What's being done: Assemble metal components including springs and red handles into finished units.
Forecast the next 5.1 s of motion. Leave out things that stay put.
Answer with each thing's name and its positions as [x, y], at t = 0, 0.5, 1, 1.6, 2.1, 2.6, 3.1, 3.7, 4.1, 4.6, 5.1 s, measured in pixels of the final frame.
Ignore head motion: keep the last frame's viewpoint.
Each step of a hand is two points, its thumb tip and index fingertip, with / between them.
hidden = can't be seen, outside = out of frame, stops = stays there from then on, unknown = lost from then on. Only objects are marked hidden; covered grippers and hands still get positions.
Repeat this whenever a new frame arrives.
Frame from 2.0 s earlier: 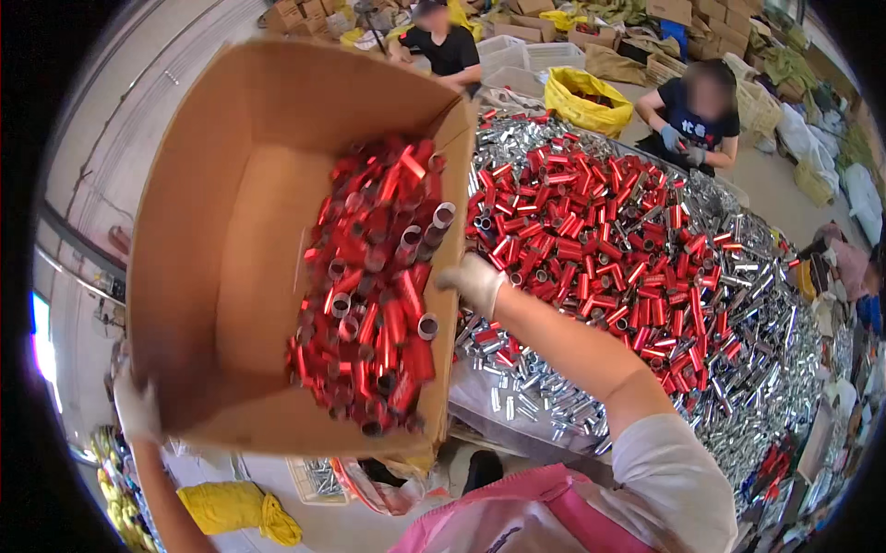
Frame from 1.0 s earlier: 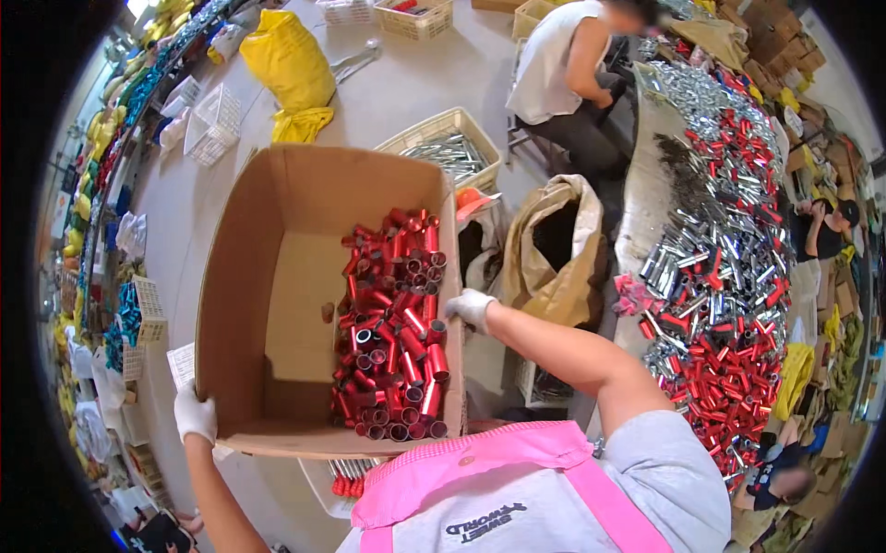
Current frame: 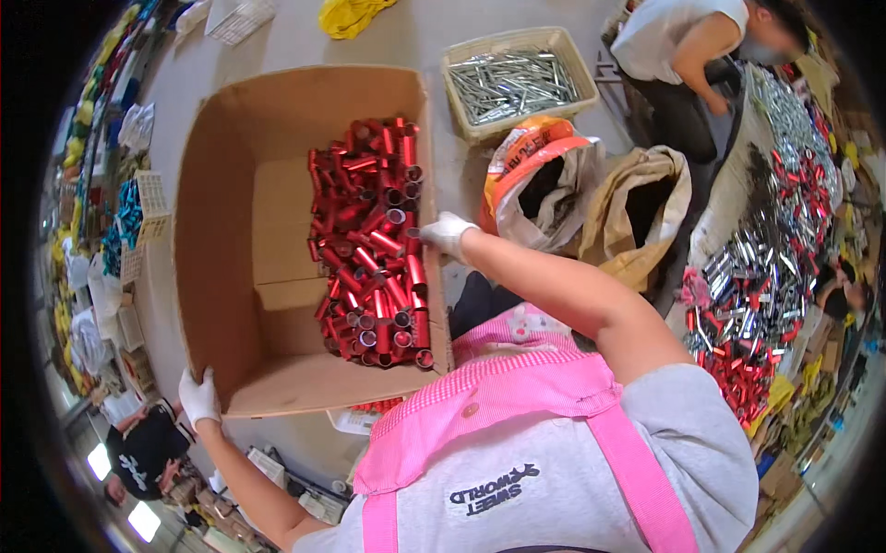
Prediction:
cardboard box of red sleeves: [312, 246] [263, 280] [342, 113] [510, 42] [474, 99] [352, 170] [380, 161] [412, 132] stops
left hand: [206, 369]/[198, 362] [165, 410]/[156, 397] [184, 126]/[185, 117] outside outside [403, 68]/[414, 69] [416, 69]/[427, 69] [324, 51]/[337, 55] [157, 16]/[154, 18] unknown
right hand: [407, 232]/[422, 240] [369, 261]/[373, 265] [435, 160]/[436, 169] [503, 119]/[505, 124] [377, 160]/[390, 168] [270, 194]/[277, 202] [313, 177]/[313, 182] [258, 180]/[268, 187] [107, 294]/[109, 305] unknown

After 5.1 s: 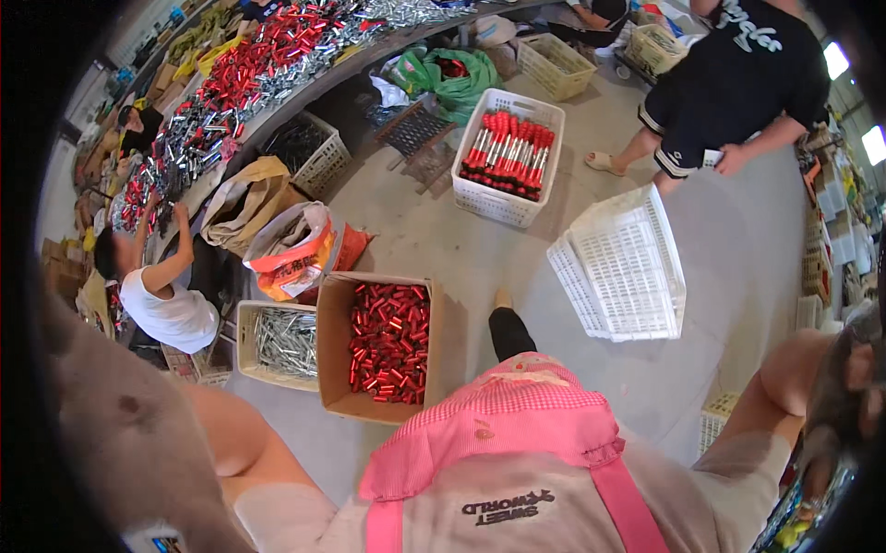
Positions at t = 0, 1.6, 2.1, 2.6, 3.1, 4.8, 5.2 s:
left hand: [169, 424]/[99, 332] [314, 155]/[316, 158] [322, 123]/[322, 128] [352, 67]/[352, 61] [351, 66]/[349, 58] [355, 54]/[356, 50] [350, 57]/[351, 57]

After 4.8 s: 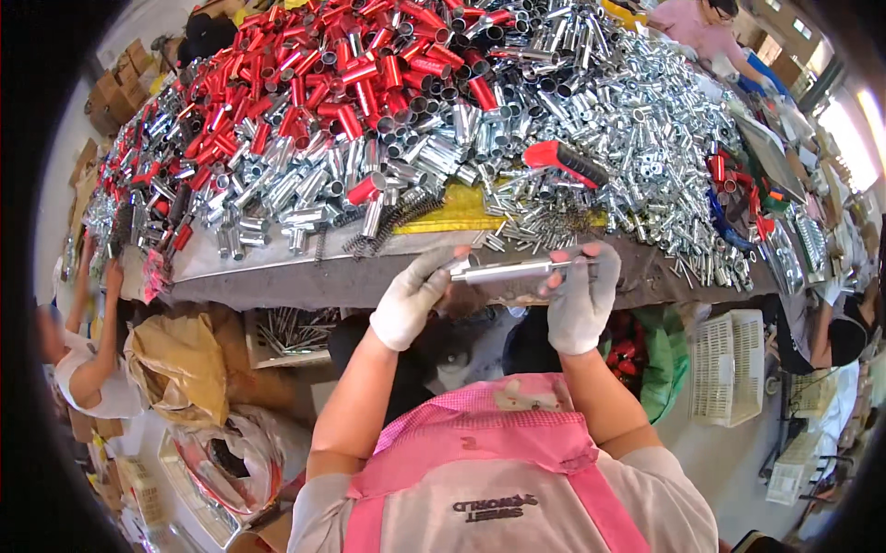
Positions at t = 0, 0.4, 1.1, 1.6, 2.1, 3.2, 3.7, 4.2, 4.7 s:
slotted silver barrel rod: [509, 271] [492, 319] [454, 293] [464, 284] [470, 283] [495, 307] [418, 297] [398, 290] [407, 267]
short silver collar: hidden [445, 290] [471, 304] [449, 325] [454, 324] hidden hidden hidden hidden
red metal sleeve: [364, 189] [364, 189] [364, 189] [364, 189] [364, 189] [364, 189] [364, 189] [429, 157] [461, 192]
left hand: [446, 274]/[460, 252] [420, 284]/[430, 274] [424, 285]/[451, 271] [450, 281]/[468, 274] [457, 280]/[469, 260] [486, 306]/[501, 293] [407, 296]/[415, 291] [390, 296]/[398, 283] [395, 263]/[409, 267]
right hand: [580, 263]/[588, 249] [556, 307]/[554, 298] [495, 313]/[492, 277] [573, 242]/[579, 217] [575, 241]/[580, 221] [564, 278]/[554, 260] [445, 194]/[439, 176] [445, 175]/[422, 161] [532, 61]/[531, 48]

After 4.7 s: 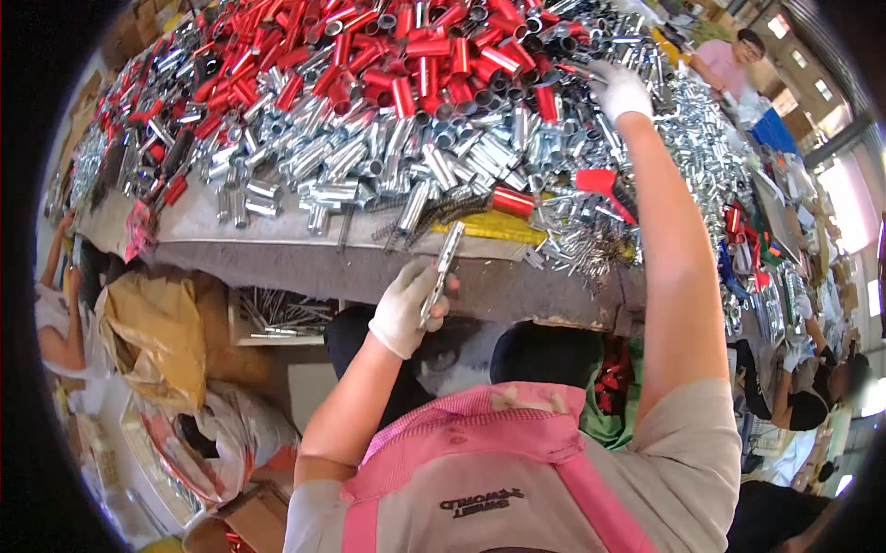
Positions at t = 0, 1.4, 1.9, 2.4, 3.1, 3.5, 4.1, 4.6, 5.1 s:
slotted silver barrel rod: [442, 272] [507, 347] [470, 322] [481, 316] [454, 325] [503, 330] [463, 341] hidden hidden
silver outer tube: hidden [528, 321] [485, 294] [493, 297] [464, 291] [517, 323] [475, 336] [448, 341] [421, 320]
red metal sleeve: [512, 202] [512, 202] [512, 202] [512, 202] [547, 222] [564, 299] [513, 305] [471, 326] [427, 291]
left hand: [431, 267]/[442, 273] [502, 338]/[514, 343] [459, 309]/[472, 314] [480, 320]/[479, 302] [453, 313]/[467, 313] [502, 348]/[498, 327] [474, 370]/[464, 337] [477, 356]/[462, 314] [450, 315]/[441, 304]
right hand: [594, 82]/[594, 68] [537, 284]/[512, 287] [529, 282]/[520, 275] [503, 327]/[500, 316] [569, 217]/[555, 208] [564, 288]/[558, 273] [519, 296]/[505, 280] [490, 323]/[476, 289] [502, 192]/[502, 179]

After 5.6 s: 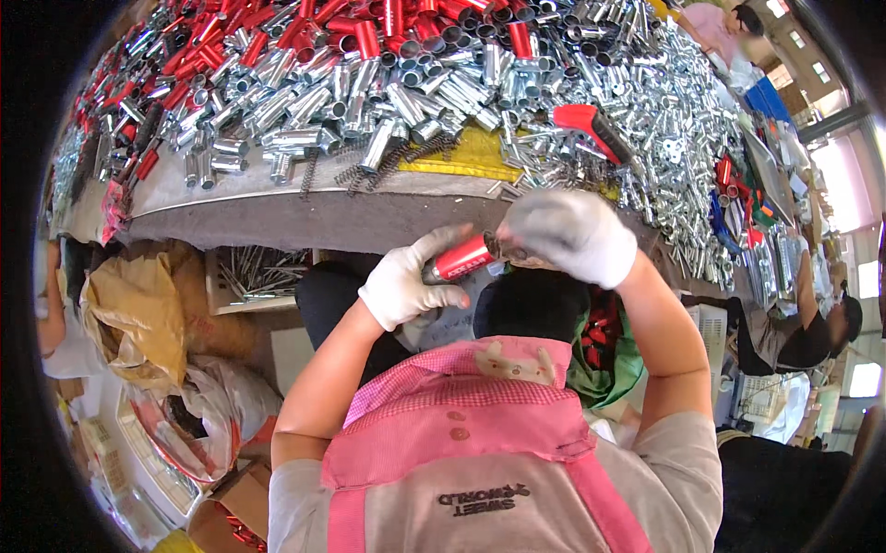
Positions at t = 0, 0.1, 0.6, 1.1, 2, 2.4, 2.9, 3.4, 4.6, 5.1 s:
slotted silver barrel rod: hidden hidden hidden hidden [310, 199] [320, 188] [335, 188] [420, 227] [468, 217] [496, 235]
silver outer tube: hidden hidden hidden hidden [357, 222] [370, 227] [371, 223] [427, 267] [453, 248] [478, 258]
red metal sleeve: [462, 257] [466, 264] [447, 274] [474, 378] [441, 260] [451, 276] [450, 276] [441, 316] [432, 301] hidden
red and black pistol-grip handle: [591, 129] [591, 129] [608, 149] [537, 351] [497, 297] [493, 306] [500, 334] [443, 352] [411, 335] [397, 332]
dark coil spring: [507, 245] [501, 254] [477, 242] hidden hidden hidden hidden hidden hidden hidden
small silver nozzle piece: hidden hidden hidden hidden hidden hidden hidden hidden [621, 81] [581, 170]
left hand: [471, 299]/[466, 231] [478, 304]/[471, 236] [461, 295]/[441, 267] [471, 407]/[470, 387] [342, 232]/[297, 197] [344, 160]/[381, 134] [358, 176]/[381, 189] [407, 241]/[435, 218] [442, 266]/[461, 257] [466, 279]/[475, 269]
right hand: [523, 246]/[507, 235] [520, 271]/[507, 260] [597, 160]/[602, 136] [554, 360]/[532, 342] [494, 289]/[469, 286] [469, 322]/[467, 290] [486, 330]/[447, 314] [496, 129]/[508, 114] [611, 76]/[627, 70] [591, 186]/[575, 155]

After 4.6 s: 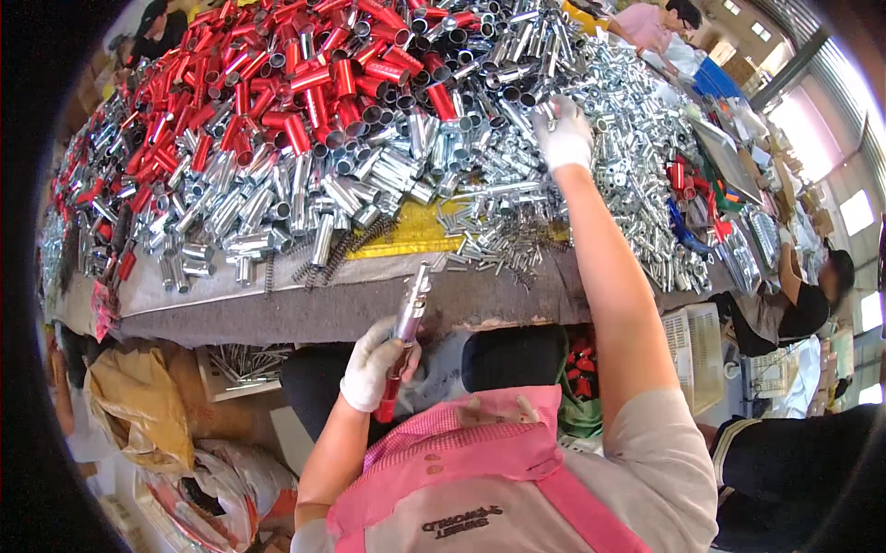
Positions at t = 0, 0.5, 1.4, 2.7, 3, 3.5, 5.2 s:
slotted silver barrel rod: [417, 293] [447, 305] [481, 358] [382, 380] hidden hidden hidden
silver outer tube: [408, 325] [433, 329] [463, 370] [402, 382] hidden hidden hidden
red metal sleeve: [393, 380] hidden hidden [443, 388] [451, 399] [437, 394] [557, 401]
red and black pistol-grip handle: [385, 409] [372, 408] [352, 405] [502, 394] [472, 408] [456, 405] [617, 396]
small silver nozzle piece: [550, 115] [507, 231] [513, 339] [358, 376] hidden hidden hidden
left hand: [400, 343]/[418, 331] [425, 352]/[434, 339] [456, 389]/[459, 367] [336, 341]/[343, 344] [426, 370]/[433, 371] [426, 374]/[432, 376] [535, 418]/[538, 388]
right hand: [537, 113]/[553, 102] [521, 244]/[498, 220] [509, 339]/[486, 278] [482, 420]/[479, 384] [468, 423]/[467, 395] [453, 412]/[449, 391] [591, 398]/[592, 374]

